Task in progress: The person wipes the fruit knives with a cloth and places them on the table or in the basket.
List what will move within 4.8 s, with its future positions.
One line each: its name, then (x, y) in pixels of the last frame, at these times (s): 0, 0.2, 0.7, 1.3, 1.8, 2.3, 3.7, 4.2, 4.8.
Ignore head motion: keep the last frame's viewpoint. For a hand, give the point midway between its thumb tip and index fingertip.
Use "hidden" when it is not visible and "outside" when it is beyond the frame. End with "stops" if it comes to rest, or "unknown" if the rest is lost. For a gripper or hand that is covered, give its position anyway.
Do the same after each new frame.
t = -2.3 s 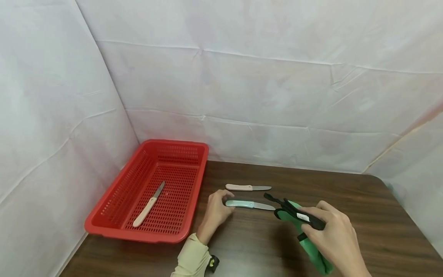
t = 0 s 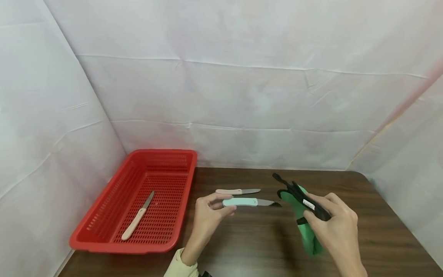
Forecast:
light blue-handled fruit knife: (251, 202) (255, 208) (257, 208) (248, 206) (244, 203) (248, 205) (247, 207) (248, 208) (254, 214)
green cloth with black trim: (301, 213) (298, 212) (282, 210) (280, 210) (289, 210) (288, 206) (289, 211) (292, 209) (277, 213)
left hand: (233, 205) (234, 209) (236, 212) (225, 213) (219, 210) (226, 211) (221, 213) (223, 214) (230, 219)
right hand: (307, 206) (304, 206) (278, 216) (278, 217) (288, 214) (288, 210) (289, 214) (292, 213) (275, 221)

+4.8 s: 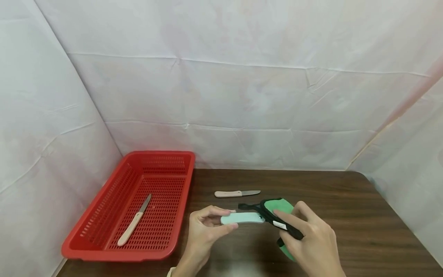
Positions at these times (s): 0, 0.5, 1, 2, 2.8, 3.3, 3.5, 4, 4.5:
light blue-handled fruit knife: (256, 218) (252, 214) (246, 211) (255, 217) (247, 212) (245, 212) (245, 213) (245, 216) (248, 216)
green cloth with black trim: (280, 216) (283, 216) (290, 216) (281, 216) (290, 217) (293, 217) (293, 218) (295, 216) (296, 215)
left hand: (231, 222) (225, 219) (219, 216) (229, 222) (220, 217) (219, 215) (218, 214) (218, 211) (223, 217)
right hand: (278, 225) (282, 226) (287, 224) (280, 225) (288, 226) (291, 225) (292, 223) (294, 222) (298, 220)

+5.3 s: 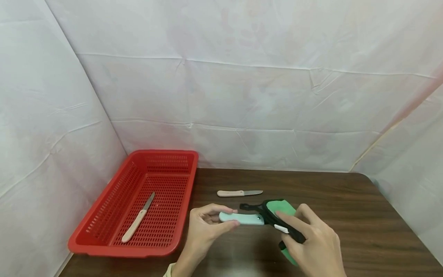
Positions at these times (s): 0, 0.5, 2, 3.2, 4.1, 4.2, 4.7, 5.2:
light blue-handled fruit knife: (256, 219) (254, 218) (257, 223) (248, 217) (255, 221) (256, 221) (249, 216) (246, 215)
left hand: (233, 220) (230, 220) (235, 223) (224, 217) (232, 222) (233, 222) (225, 218) (222, 216)

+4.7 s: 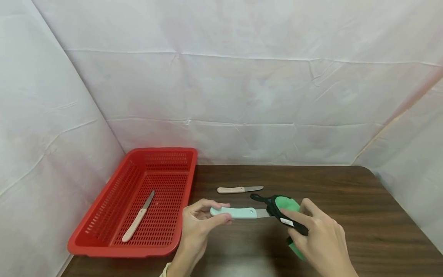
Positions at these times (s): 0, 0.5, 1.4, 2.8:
light blue-handled fruit knife: (249, 213) (246, 212) (257, 219) (251, 211)
green cloth with black trim: (287, 214) (290, 214) (284, 214) (298, 213)
left hand: (225, 216) (221, 213) (234, 220) (226, 213)
right hand: (286, 223) (288, 221) (283, 225) (298, 219)

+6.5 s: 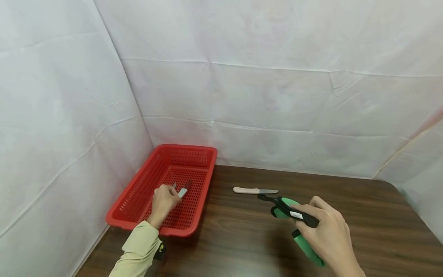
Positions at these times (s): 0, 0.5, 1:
left hand: (175, 202) (174, 202) (187, 188)

